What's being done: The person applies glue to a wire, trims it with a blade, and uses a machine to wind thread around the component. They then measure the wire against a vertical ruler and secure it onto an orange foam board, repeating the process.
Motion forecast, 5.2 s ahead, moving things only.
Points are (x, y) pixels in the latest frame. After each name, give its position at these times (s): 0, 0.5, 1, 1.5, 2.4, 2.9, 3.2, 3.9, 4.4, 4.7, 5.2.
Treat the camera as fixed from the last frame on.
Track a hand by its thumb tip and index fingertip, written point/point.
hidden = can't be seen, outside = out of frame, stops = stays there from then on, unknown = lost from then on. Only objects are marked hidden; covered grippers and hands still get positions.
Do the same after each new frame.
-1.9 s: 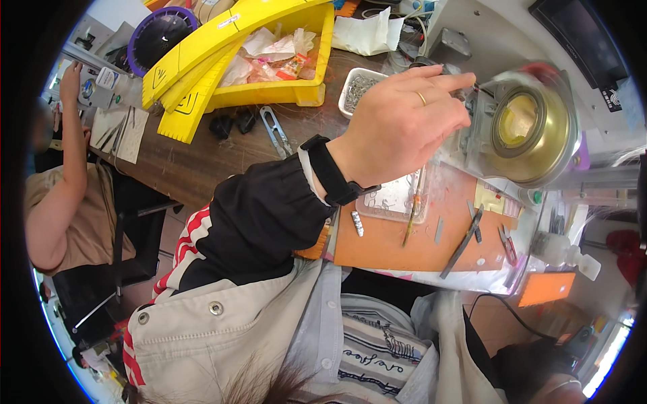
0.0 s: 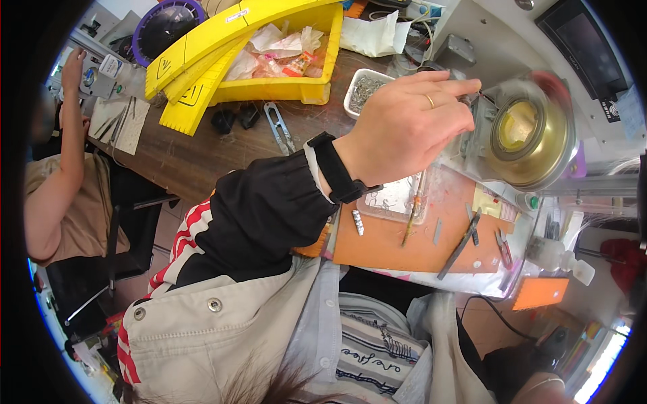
black utility knife: (460, 245) (460, 245) (460, 245) (460, 245) (460, 245) (460, 245) (460, 245) (461, 243) (519, 273) (567, 254) (559, 166)
left hand: (455, 126)/(467, 126) (458, 125)/(470, 127) (457, 128)/(468, 130) (445, 112)/(455, 119) (456, 128)/(470, 133) (438, 126)/(460, 135) (415, 138)/(448, 150) (424, 122)/(439, 126) (431, 137)/(455, 142) (435, 152)/(462, 155) (437, 168)/(466, 164)

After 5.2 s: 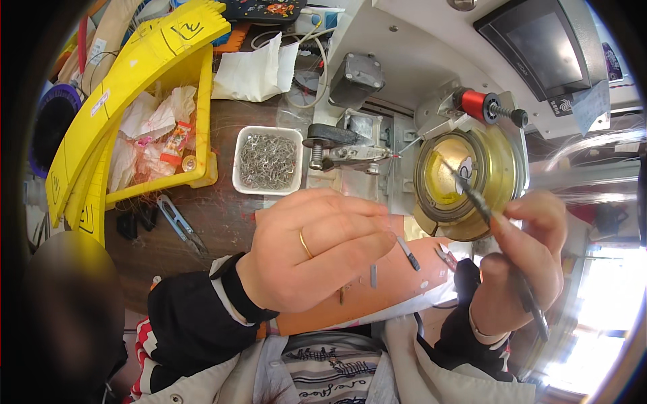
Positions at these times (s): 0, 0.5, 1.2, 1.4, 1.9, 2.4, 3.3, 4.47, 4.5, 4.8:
black utility knife: (500, 237) (474, 220) (486, 209) (500, 220) (427, 282) (369, 275) stops
red thread snips: (447, 258) (447, 258) (447, 258) (447, 258) (447, 258) (447, 258) (443, 242) (388, 204) (388, 204) (383, 197)
left hand: (350, 245)/(383, 241) (356, 244)/(383, 238) (348, 234)/(375, 232) (358, 250)/(387, 256) (345, 228)/(357, 230) (126, 139)/(119, 127) (349, 124)/(363, 98) (380, 145)/(367, 147) (380, 145)/(368, 147) (380, 152)/(369, 154)
right hand: (480, 242)/(489, 215) (446, 203)/(454, 191) (434, 188)/(453, 180) (478, 201)/(496, 199) (421, 276)/(421, 270) (444, 285)/(449, 270) (448, 252)/(449, 248) (405, 178)/(370, 213) (405, 178)/(370, 213) (400, 175)/(377, 213)

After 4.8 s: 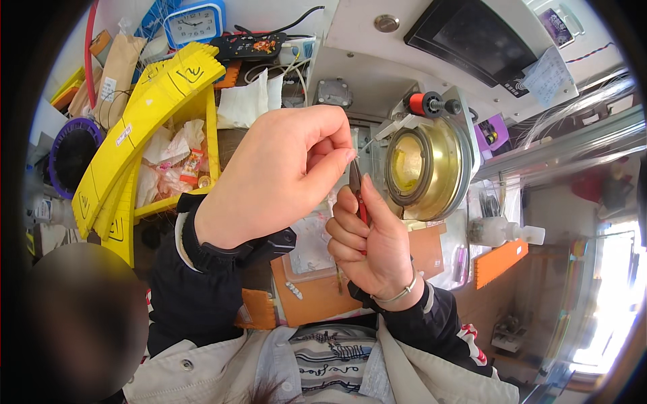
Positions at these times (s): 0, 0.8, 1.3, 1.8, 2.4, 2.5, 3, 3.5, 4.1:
red thread snips: (359, 194) (428, 233) (450, 245) stops
small thread-wrapped hook on thin wire: (356, 155) hidden hidden (339, 148) (343, 144) (347, 147) (368, 215) (369, 211) (342, 209)
left hand: (345, 156)/(336, 159) (128, 138)/(135, 138) (201, 191)/(189, 205) (297, 162)/(319, 178) (329, 143)/(330, 135) (336, 154)/(339, 149) (353, 222)/(362, 218) (354, 209)/(368, 214) (326, 209)/(337, 211)
right hand: (372, 174)/(354, 207) (457, 257)/(446, 245) (413, 288)/(407, 253) (352, 148)/(338, 151) (352, 147)/(345, 152) (353, 146)/(345, 154) (371, 211)/(363, 215) (375, 205)/(354, 207) (517, 229)/(513, 226)

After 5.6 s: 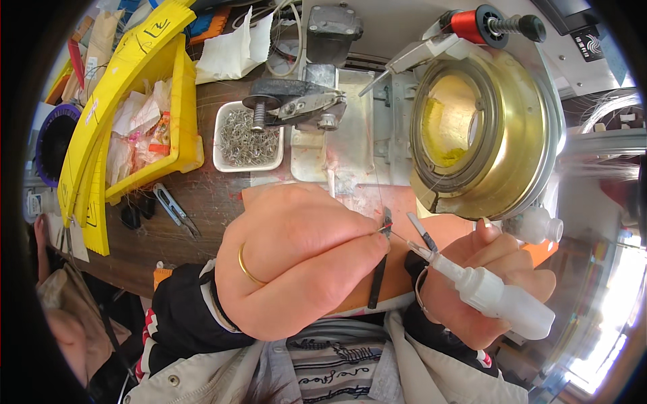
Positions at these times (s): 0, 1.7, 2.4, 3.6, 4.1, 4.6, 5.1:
black utility knife: (379, 273) (379, 273) (379, 273) (391, 250) (442, 276) (461, 292) (453, 291)
white needle-tip glue bottle: (495, 298) (495, 294) (589, 319) (566, 231) stops
small thread-wrapped hook on thin wire: (386, 229) (385, 226) (346, 195) (375, 207) (380, 216) (388, 213) (387, 213)
left hand: (347, 239)/(378, 247) (348, 238)/(378, 242) (323, 193)/(338, 199) (344, 209)/(357, 215) (350, 212)/(360, 217) (354, 222)/(369, 228) (368, 229)/(373, 233)
right hand: (504, 330)/(498, 288) (501, 331)/(500, 287) (591, 315)/(592, 292) (380, 264)/(393, 239) (425, 283)/(427, 268) (493, 354)/(460, 330) (447, 343)/(437, 320)

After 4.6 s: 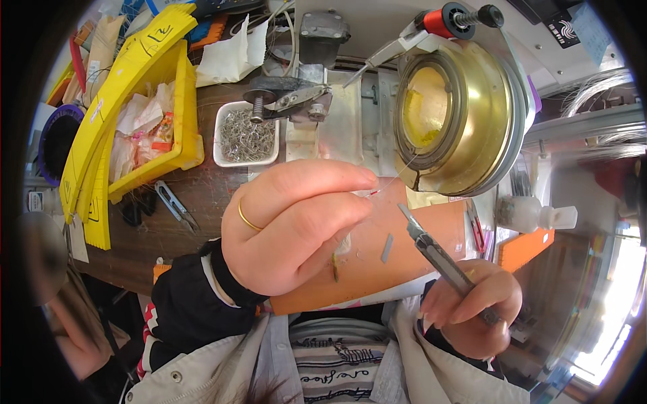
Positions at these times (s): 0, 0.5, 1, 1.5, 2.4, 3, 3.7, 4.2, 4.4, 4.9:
black utility knife: (450, 269) (441, 266) (419, 255) (421, 253) (439, 272) stops
small thread-wrapped hook on thin wire: (373, 193) (372, 192) (370, 196) (365, 196) (366, 84) (478, 199) (528, 286) (530, 298) (532, 300) (535, 327)
left hand: (343, 205)/(355, 205) (355, 209)/(359, 208) (352, 204)/(358, 205) (346, 204)/(352, 203) (345, 90)/(347, 77) (388, 102)/(392, 84) (513, 274)/(534, 277) (516, 299)/(534, 298) (523, 294)/(535, 304) (534, 320)/(536, 316)
right hand: (490, 333)/(454, 312) (441, 323)/(428, 298) (417, 300)/(403, 279) (431, 291)/(413, 276) (507, 257)/(528, 235) (436, 123)/(438, 108) (515, 293)/(531, 281) (509, 318)/(545, 298) (515, 289)/(540, 293) (504, 372)/(521, 325)

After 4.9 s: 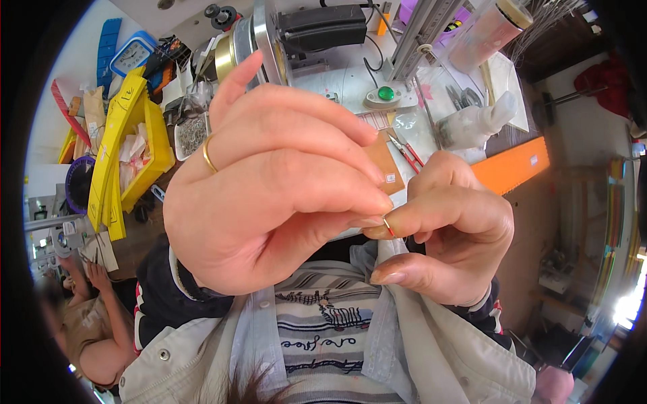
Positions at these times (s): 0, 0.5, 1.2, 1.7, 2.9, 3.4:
small thread-wrapped hook on thin wire: (388, 226) (394, 226) (393, 222) (378, 201) (399, 113) hidden
left hand: (356, 208)/(348, 200) (347, 196)/(348, 203) (339, 192)/(343, 195) (325, 199)/(342, 200) (265, 146)/(256, 155) (155, 113)/(149, 122)
right hand: (361, 293)/(375, 226) (389, 254)/(386, 231) (389, 244)/(385, 230) (368, 229)/(374, 216) (391, 179)/(401, 114) unknown

